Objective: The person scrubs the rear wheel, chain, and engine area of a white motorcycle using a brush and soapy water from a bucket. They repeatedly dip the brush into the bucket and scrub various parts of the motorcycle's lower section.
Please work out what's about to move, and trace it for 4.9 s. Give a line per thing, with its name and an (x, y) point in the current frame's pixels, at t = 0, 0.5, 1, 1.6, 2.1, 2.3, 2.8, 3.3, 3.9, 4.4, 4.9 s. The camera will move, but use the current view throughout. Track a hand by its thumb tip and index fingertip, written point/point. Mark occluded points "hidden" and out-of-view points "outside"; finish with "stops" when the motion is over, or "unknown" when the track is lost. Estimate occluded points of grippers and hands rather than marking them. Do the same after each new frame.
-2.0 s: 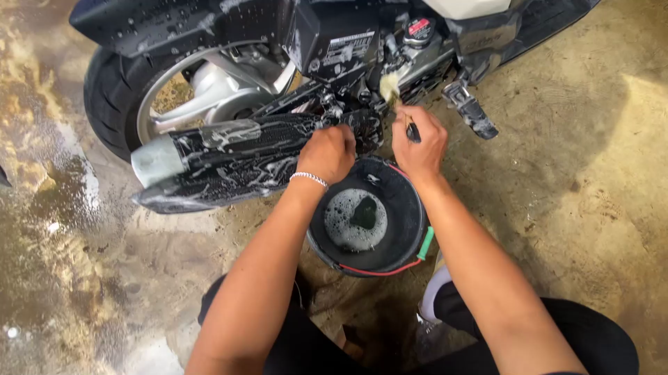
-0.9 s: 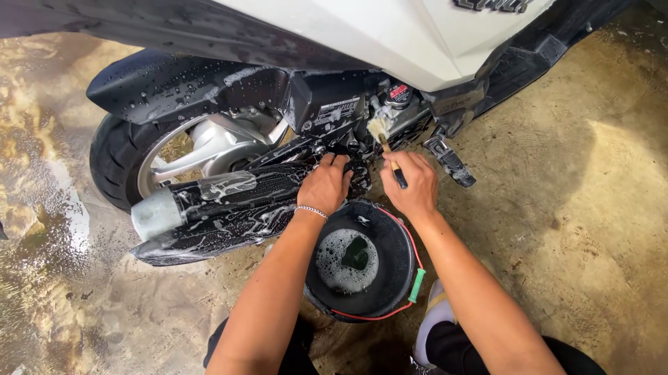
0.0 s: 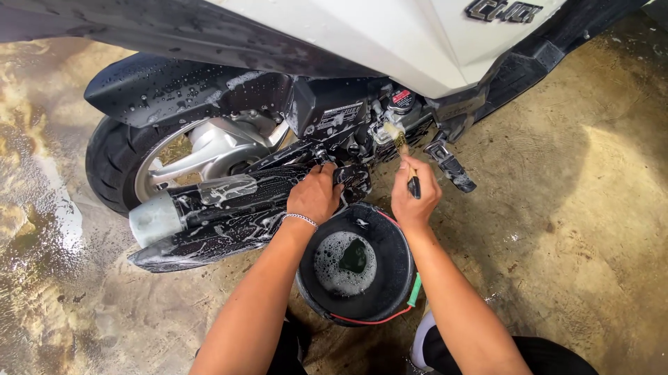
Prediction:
wooden paintbrush with black handle tip: (405, 157) (408, 156) (403, 156) (419, 152) (403, 160) (401, 162) (409, 158) (416, 156) (405, 150) (415, 140) (415, 141)
right hand: (407, 163)/(405, 159) (411, 157)/(407, 156) (405, 161)/(400, 159) (418, 159)/(416, 153) (405, 164)/(398, 162) (399, 163)/(396, 158) (408, 163)/(402, 159) (412, 158)/(412, 152) (414, 153)/(405, 150) (422, 144)/(416, 140) (423, 146)/(416, 144)

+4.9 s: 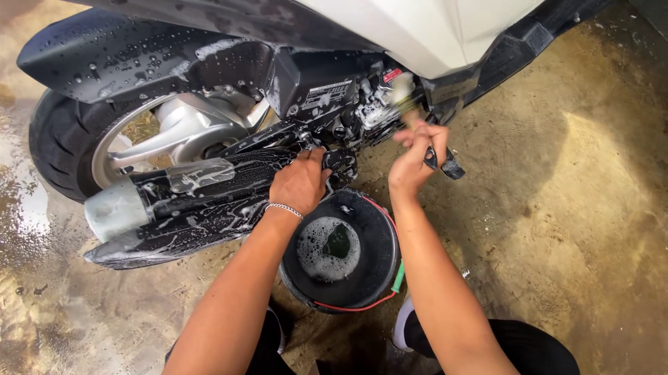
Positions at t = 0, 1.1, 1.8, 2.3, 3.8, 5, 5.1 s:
wooden paintbrush with black handle tip: (413, 121) (382, 136) (373, 130) (380, 125) (383, 121) (389, 113) (375, 115)
right hand: (422, 127)/(414, 124) (383, 150)/(381, 146) (375, 144)/(371, 139) (380, 132)/(379, 130) (380, 121)/(379, 120) (384, 115)/(380, 108) (371, 121)/(369, 119)

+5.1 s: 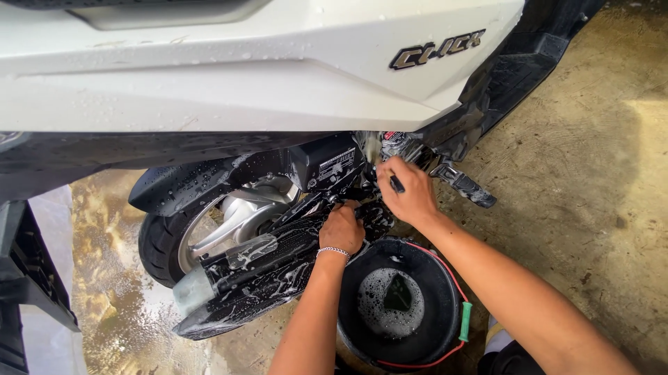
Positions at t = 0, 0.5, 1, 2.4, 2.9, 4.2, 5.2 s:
wooden paintbrush with black handle tip: (384, 166) (388, 159) (383, 169) (390, 184) (392, 179) (368, 193) (370, 190)
left hand: (359, 222)/(355, 207) (357, 223)/(354, 208) (358, 223)/(355, 208) (359, 224)/(354, 209) (352, 227)/(346, 205) (345, 233)/(341, 208) (350, 221)/(341, 207)
right hand: (382, 172)/(380, 170) (383, 162)/(381, 156) (380, 173)/(377, 168) (389, 187)/(386, 184) (397, 181)/(392, 177) (365, 200)/(360, 192) (371, 191)/(367, 189)

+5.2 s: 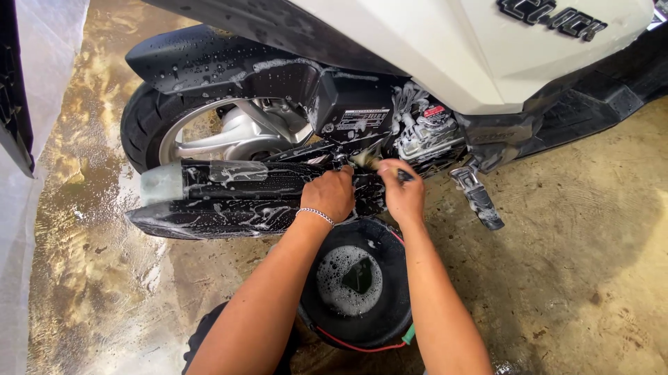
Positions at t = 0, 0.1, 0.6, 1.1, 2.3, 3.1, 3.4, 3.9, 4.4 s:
wooden paintbrush with black handle tip: (381, 167) (398, 163) (409, 162) (400, 166) (389, 158) stops
left hand: (348, 190)/(344, 174) (350, 190)/(345, 172) (351, 189)/(347, 173) (350, 191)/(346, 174) (343, 189)/(343, 171) (335, 182)/(342, 178) stops
right hand: (382, 168)/(378, 165) (399, 165)/(396, 160) (409, 161)/(405, 155) (400, 168)/(398, 162) (387, 165)/(392, 158) (387, 171)/(386, 165) (386, 169)/(387, 162) (391, 166)/(389, 158) (389, 169)/(388, 165)

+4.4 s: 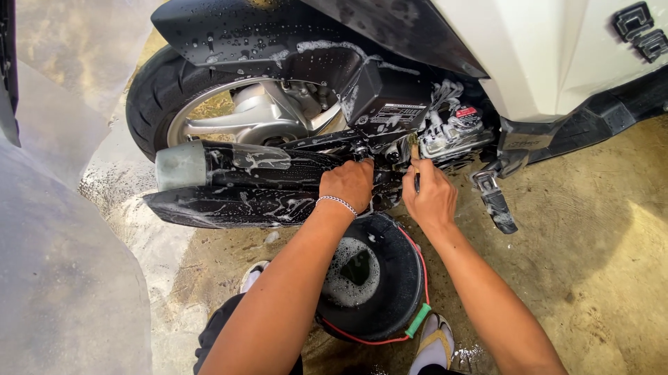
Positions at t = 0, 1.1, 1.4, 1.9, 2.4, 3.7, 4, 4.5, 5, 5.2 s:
wooden paintbrush with black handle tip: (415, 159) (421, 162) (406, 172) (402, 171) (416, 166) (424, 167) (429, 163) (398, 163) (404, 157) (401, 164)
right hand: (414, 169)/(413, 164) (419, 167)/(421, 158) (415, 180)/(407, 172) (408, 182)/(407, 169) (418, 176)/(421, 164) (420, 175)/(423, 165) (431, 171)/(432, 160) (399, 171)/(399, 161) (402, 161)/(398, 151) (405, 172)/(403, 163)

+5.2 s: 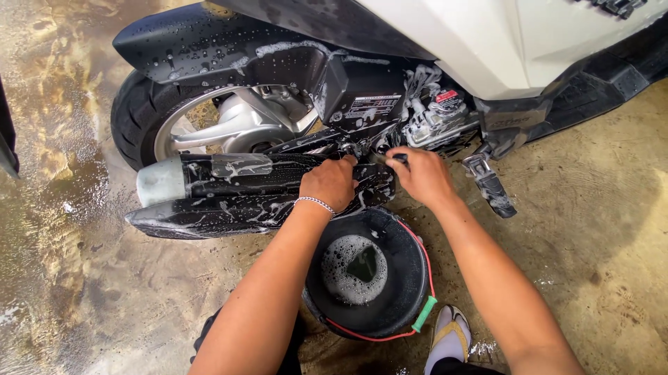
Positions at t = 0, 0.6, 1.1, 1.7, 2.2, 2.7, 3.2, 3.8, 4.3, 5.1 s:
wooden paintbrush with black handle tip: (388, 157) (399, 144) (398, 150) (396, 151) (392, 157) (402, 154) (397, 156) (411, 152) (413, 166) (425, 164)
right hand: (392, 164)/(390, 155) (399, 145)/(398, 140) (403, 159)/(401, 148) (402, 161)/(401, 151) (404, 168)/(401, 157) (404, 166)/(401, 161) (404, 175)/(400, 178) (416, 166)/(412, 170) (420, 181)/(419, 186) (426, 180)/(421, 189)

